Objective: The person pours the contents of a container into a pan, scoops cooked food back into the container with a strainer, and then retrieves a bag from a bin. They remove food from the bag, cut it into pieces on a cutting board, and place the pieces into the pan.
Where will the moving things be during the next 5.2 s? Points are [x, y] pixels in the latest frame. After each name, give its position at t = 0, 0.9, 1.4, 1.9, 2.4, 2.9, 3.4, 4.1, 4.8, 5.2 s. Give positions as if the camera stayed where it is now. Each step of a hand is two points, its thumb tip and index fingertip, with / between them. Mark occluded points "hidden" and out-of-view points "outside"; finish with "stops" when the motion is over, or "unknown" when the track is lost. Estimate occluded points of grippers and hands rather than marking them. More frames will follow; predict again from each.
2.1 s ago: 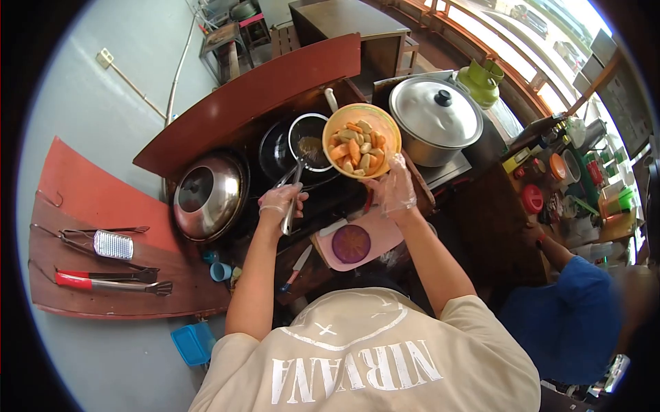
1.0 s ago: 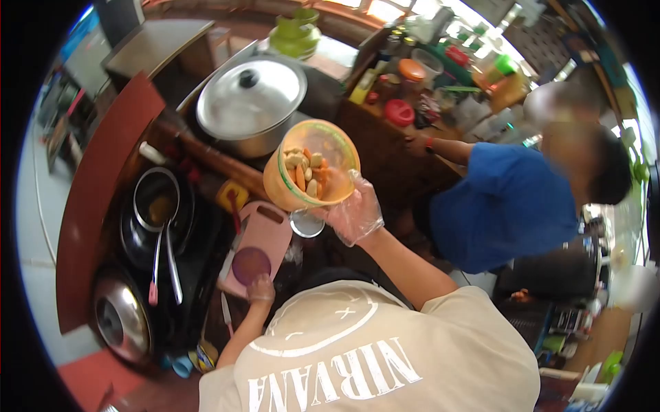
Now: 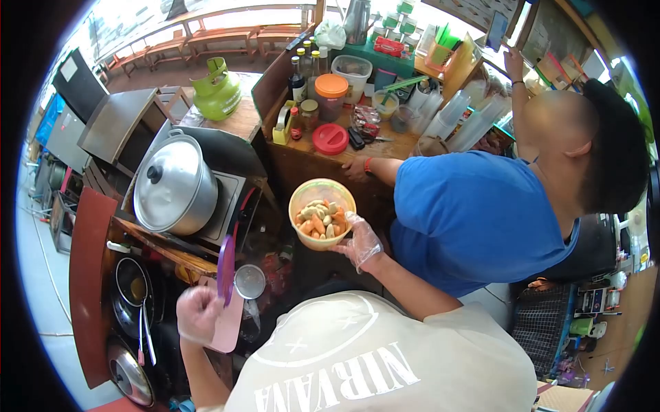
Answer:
orange plastic food container: [322, 213] [328, 200] [338, 187] [330, 166] [357, 128] [401, 134] stops
round purple lid: [226, 270] [390, 128] [390, 117] [390, 117] [390, 117] hidden hidden hidden hidden hidden
clear plastic pitcher: [404, 118] [404, 118] [430, 132] [399, 80] [333, 62] [331, 64] [332, 72] stops
left hand: [221, 300]/[217, 304] [382, 145]/[380, 144] [413, 153]/[411, 150] [376, 96]/[372, 95] [319, 64]/[319, 72] [321, 60]/[315, 67] [309, 66]/[303, 73] [346, 92]/[330, 100] [312, 296]/[316, 279] [258, 369]/[254, 364]
right hand: [352, 216]/[343, 211] [350, 200]/[349, 198] [353, 182]/[356, 186] [351, 167]/[349, 172] [368, 135]/[366, 139] [409, 138]/[406, 142] [408, 139]/[401, 134] [335, 134]/[320, 134] [322, 187]/[290, 191] [311, 246]/[297, 250]

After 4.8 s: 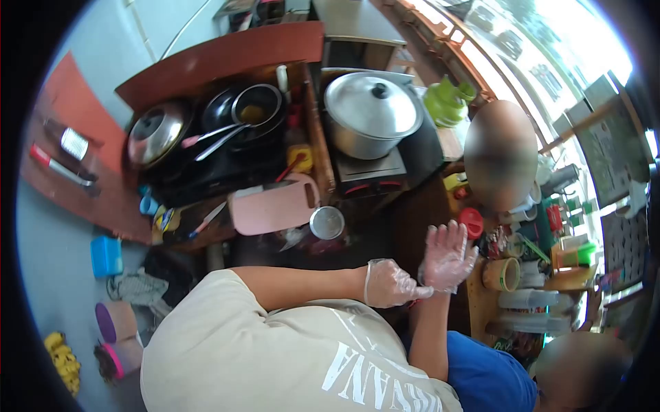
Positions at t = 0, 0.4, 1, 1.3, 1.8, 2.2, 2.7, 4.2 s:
pink plastic food package: hidden hidden hidden hidden [217, 387] [217, 387] [221, 395] outside
left hand: [408, 292]/[428, 287] [262, 273]/[263, 267] [203, 281]/[203, 275] [207, 321]/[207, 317] [251, 357]/[252, 358] [236, 365]/[236, 365] [227, 381]/[233, 385] outside
right hand: [478, 248]/[464, 227] [423, 265]/[411, 255] [265, 210]/[260, 217] [258, 191]/[254, 197] [227, 245]/[230, 249] [227, 244]/[231, 247] [221, 258]/[227, 257] [224, 278]/[228, 273]

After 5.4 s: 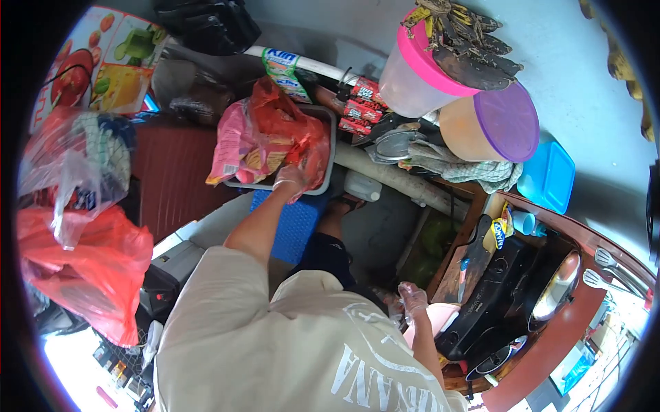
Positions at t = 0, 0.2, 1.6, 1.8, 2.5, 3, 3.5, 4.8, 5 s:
white-handled knife: [445, 327] [445, 327] [445, 327] [445, 327] [445, 327] [439, 336] [515, 393] hidden hidden
small clear bag with red trim: [295, 158] [294, 160] [275, 165] [311, 186] [425, 367] [408, 370] [418, 369] [433, 388] [434, 385]
left hand: [302, 178]/[298, 175] [309, 167]/[296, 171] [277, 162]/[279, 156] [309, 182]/[320, 177] [449, 351]/[443, 343] [442, 336]/[444, 330] [511, 398]/[511, 398] [439, 390]/[439, 389] [444, 382]/[444, 383]
right hand: [399, 288]/[402, 284] [402, 290]/[405, 287] [394, 283]/[397, 279] [403, 295]/[402, 287] [426, 376]/[430, 365] [408, 379]/[413, 369] [417, 377]/[423, 368] [424, 391]/[435, 377] [426, 390]/[434, 379]

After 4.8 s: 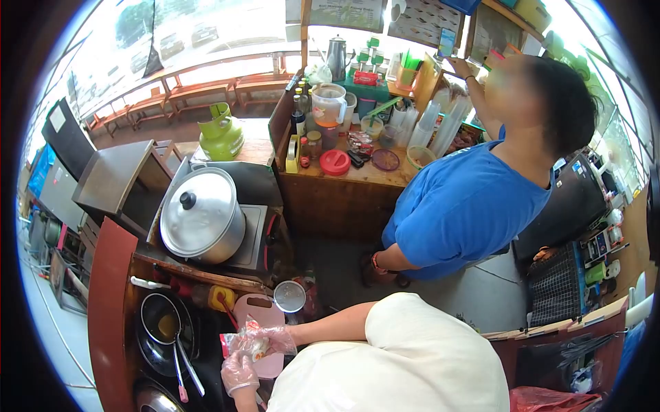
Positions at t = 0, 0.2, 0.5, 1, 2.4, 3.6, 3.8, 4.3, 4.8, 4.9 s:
small clear bag with red trim: [245, 342] [245, 342] [255, 338] [263, 329] [255, 335] [238, 337] [238, 337] [241, 341] [253, 340] [255, 341]
left hand: [249, 360]/[244, 354] [243, 360]/[238, 352] [249, 353]/[245, 342] [260, 337]/[255, 326] [265, 348]/[255, 342] [261, 344]/[245, 341] [257, 342]/[246, 337] [261, 346]/[250, 336] [253, 345]/[249, 339] [254, 347]/[250, 342]
right hand: [253, 332]/[244, 341] [252, 337]/[244, 340] [261, 333]/[252, 338] [267, 325]/[259, 329] [249, 330]/[247, 337] [240, 330]/[239, 341] [237, 329]/[234, 340] [242, 333]/[240, 344] [250, 336]/[259, 337] [251, 337]/[260, 337]

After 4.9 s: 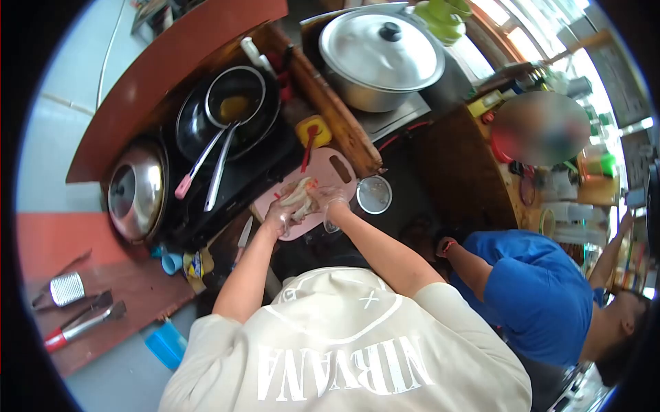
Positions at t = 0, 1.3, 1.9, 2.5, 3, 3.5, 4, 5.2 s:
small clear bag with red trim: [304, 198] [320, 181] [319, 220] [327, 229] hidden hidden hidden hidden
bunch of pale food pieces: [297, 199] [275, 197] stops
red plastic bag: hidden hidden hidden hidden hidden hidden [301, 394] [314, 377]
left hand: [300, 203]/[299, 194] [279, 210]/[267, 194] [313, 240]/[304, 217] [324, 238]/[325, 230] [360, 214]/[351, 205] [331, 252]/[321, 242] [323, 353]/[319, 353] [312, 370]/[313, 371]
right hand: [306, 192]/[310, 198] [341, 185]/[346, 183] [333, 214]/[330, 214] [351, 235]/[347, 229] [361, 229]/[361, 231] [357, 232]/[352, 228] [322, 251]/[320, 240] [311, 280]/[309, 273]

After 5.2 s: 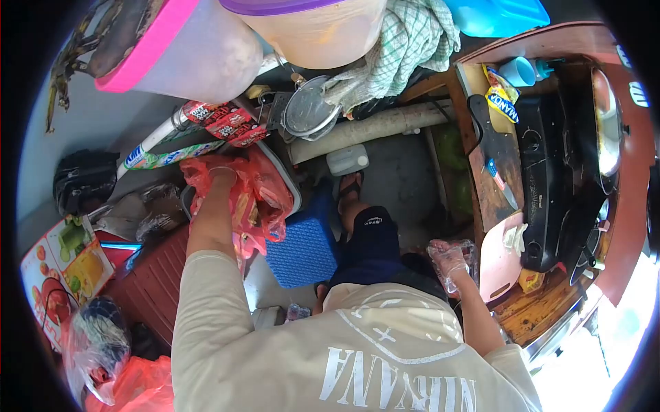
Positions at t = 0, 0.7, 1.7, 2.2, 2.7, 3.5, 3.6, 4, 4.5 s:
red plastic bag: [222, 180] [205, 208] [390, 227] [460, 238] [477, 301] [495, 323] [495, 319] [476, 273] [477, 301]
colorful printed food packet: hidden hidden hidden hidden [533, 195] [520, 175] stops
left hand: [231, 174]/[227, 173] [222, 201]/[216, 199] [396, 228]/[382, 204] [457, 248]/[448, 219] [541, 193]/[538, 181] [497, 304]/[517, 283] [484, 313]/[507, 296] [480, 250]/[477, 255] [473, 290]/[478, 287]
right hand: [430, 252]/[431, 244] [431, 250]/[433, 239] [446, 205]/[418, 192] [494, 223]/[485, 205] [482, 307]/[481, 293] [479, 315]/[486, 308] [499, 302]/[499, 293] [473, 274]/[456, 271] [437, 286]/[432, 285]

